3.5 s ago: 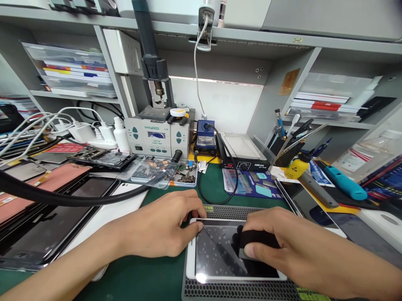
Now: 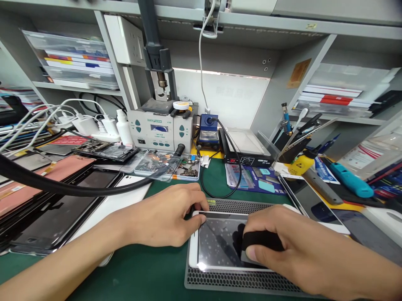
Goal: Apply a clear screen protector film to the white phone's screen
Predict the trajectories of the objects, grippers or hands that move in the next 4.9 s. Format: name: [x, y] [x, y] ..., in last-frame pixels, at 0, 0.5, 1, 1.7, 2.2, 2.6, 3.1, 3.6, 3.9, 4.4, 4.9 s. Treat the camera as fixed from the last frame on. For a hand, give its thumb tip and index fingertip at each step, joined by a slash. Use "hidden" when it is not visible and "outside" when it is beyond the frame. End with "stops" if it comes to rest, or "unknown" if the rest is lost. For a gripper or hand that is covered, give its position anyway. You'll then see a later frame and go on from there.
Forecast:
black squeegee with gray blade: [261, 246] [262, 248] [263, 251] [271, 240] [275, 237] [278, 234] [283, 231] [281, 228] [282, 235] [280, 240] [281, 242]

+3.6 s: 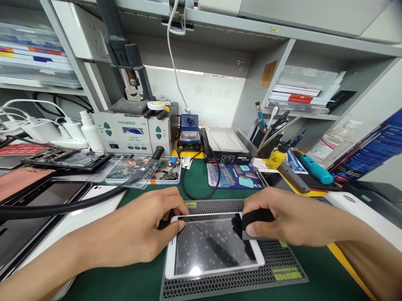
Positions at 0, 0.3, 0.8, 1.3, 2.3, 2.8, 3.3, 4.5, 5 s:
black squeegee with gray blade: [257, 222] [257, 229] [256, 234] [257, 236] [258, 218] [259, 224] [258, 221] [259, 222] [257, 234]
right hand: [249, 230]/[253, 233] [249, 241]/[252, 242] [251, 245]/[246, 237] [252, 247]/[250, 242] [252, 230]/[252, 230] [251, 235]/[252, 234] [251, 235]/[253, 235] [254, 235]/[255, 237] [250, 247]/[248, 240]

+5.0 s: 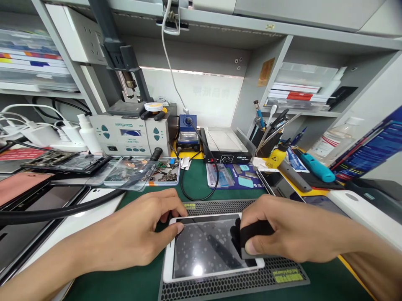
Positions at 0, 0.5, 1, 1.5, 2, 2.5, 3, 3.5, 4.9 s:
black squeegee with gray blade: [256, 235] [255, 240] [264, 243] [262, 234] [263, 232] [263, 230] [245, 221] [220, 230] [281, 232]
left hand: [184, 224]/[182, 230] [185, 224]/[183, 230] [183, 224]/[182, 228] [182, 225]/[182, 227] [183, 224]/[183, 226] [184, 224]/[183, 227] [180, 224]/[184, 227] [174, 225]/[180, 227] [186, 274]/[188, 222]
right hand: [248, 249]/[247, 241] [250, 250]/[247, 246] [259, 258]/[268, 260] [251, 247]/[255, 249] [254, 245]/[259, 251] [251, 241]/[257, 243] [228, 227]/[238, 234] [199, 231]/[216, 244] [265, 213]/[251, 204]

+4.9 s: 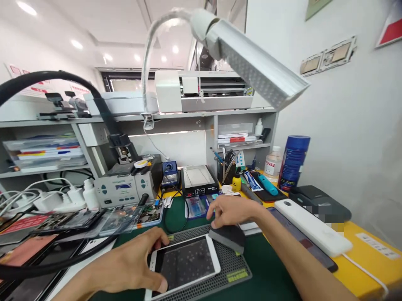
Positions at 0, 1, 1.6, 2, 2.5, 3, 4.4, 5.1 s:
white phone: [183, 264] [171, 219] [174, 234] [170, 232] [166, 229] [165, 229] hidden [178, 245]
small white cleaning cloth: [230, 223] [230, 223] [228, 225] [202, 208] [172, 235] [177, 235] [184, 214] [192, 214]
left hand: [162, 286]/[167, 249] [173, 210]/[172, 207] [171, 214]/[191, 230] [164, 211]/[180, 219] [162, 212]/[171, 210] [161, 212]/[170, 210] unknown
right hand: [216, 227]/[211, 223] [200, 202]/[206, 214] [230, 224]/[232, 225] [201, 199]/[207, 201] [169, 240]/[167, 250] [172, 235]/[175, 235] [180, 210]/[184, 214] [181, 209]/[191, 210]

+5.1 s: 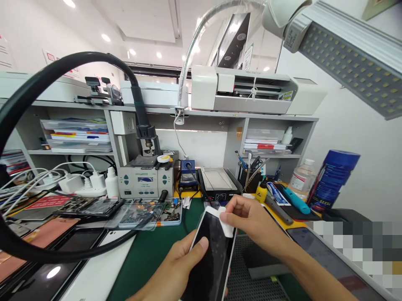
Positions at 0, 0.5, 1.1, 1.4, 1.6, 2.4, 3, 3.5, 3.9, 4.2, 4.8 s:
white phone: [212, 258] [197, 243] [183, 224] [184, 228] [189, 233] [185, 230] [196, 249] [192, 248] [193, 250] [193, 253] [188, 253]
small white cleaning cloth: [225, 223] [217, 220] [201, 259] [186, 270] [178, 285] [203, 269] [219, 218] [203, 229] [176, 271] [176, 260] [172, 248]
left hand: [214, 236]/[223, 232] [199, 217]/[206, 215] [177, 205]/[198, 212] [169, 205]/[199, 221] [170, 208]/[202, 228] [173, 205]/[203, 218] [186, 213]/[218, 247] [184, 211]/[209, 228] [181, 210]/[191, 235] [179, 208]/[189, 237] [177, 205]/[195, 227]
right hand: [215, 216]/[225, 219] [213, 211]/[224, 222] [193, 255]/[212, 274] [179, 266]/[196, 286] [172, 281]/[191, 299] [196, 266]/[214, 286] [214, 210]/[227, 229] [205, 238]/[205, 240] [189, 274]/[177, 275] [185, 298]/[168, 271] [182, 290]/[166, 251]

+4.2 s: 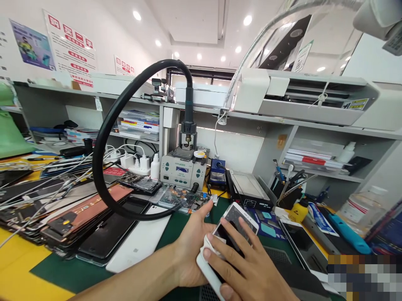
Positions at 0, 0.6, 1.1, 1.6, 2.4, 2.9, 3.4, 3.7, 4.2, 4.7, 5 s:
white phone: [228, 246] [224, 245] [221, 244] [221, 238] [223, 241] [221, 233] [219, 233] [217, 228] [208, 212] stops
small white cleaning cloth: [211, 247] [208, 235] [222, 215] [205, 241] [226, 197] [241, 203] [239, 200] [240, 199] [212, 236] [212, 237] [206, 238]
left hand: [216, 202]/[226, 230] [215, 199]/[233, 223] [222, 209]/[235, 221] [220, 212]/[231, 219] [224, 201]/[246, 220] [219, 200]/[243, 228] [218, 200]/[246, 232] [216, 195]/[241, 219] [208, 188]/[224, 199] [205, 186]/[220, 194] [198, 183]/[218, 191]
right hand: [217, 283]/[204, 253] [215, 275]/[204, 236] [224, 257]/[217, 218] [211, 278]/[201, 239] [227, 222]/[221, 195] [246, 225]/[236, 200] [246, 225]/[236, 199] [247, 228]/[238, 199] [216, 276]/[208, 232] [218, 268]/[207, 233] [203, 284]/[198, 237]

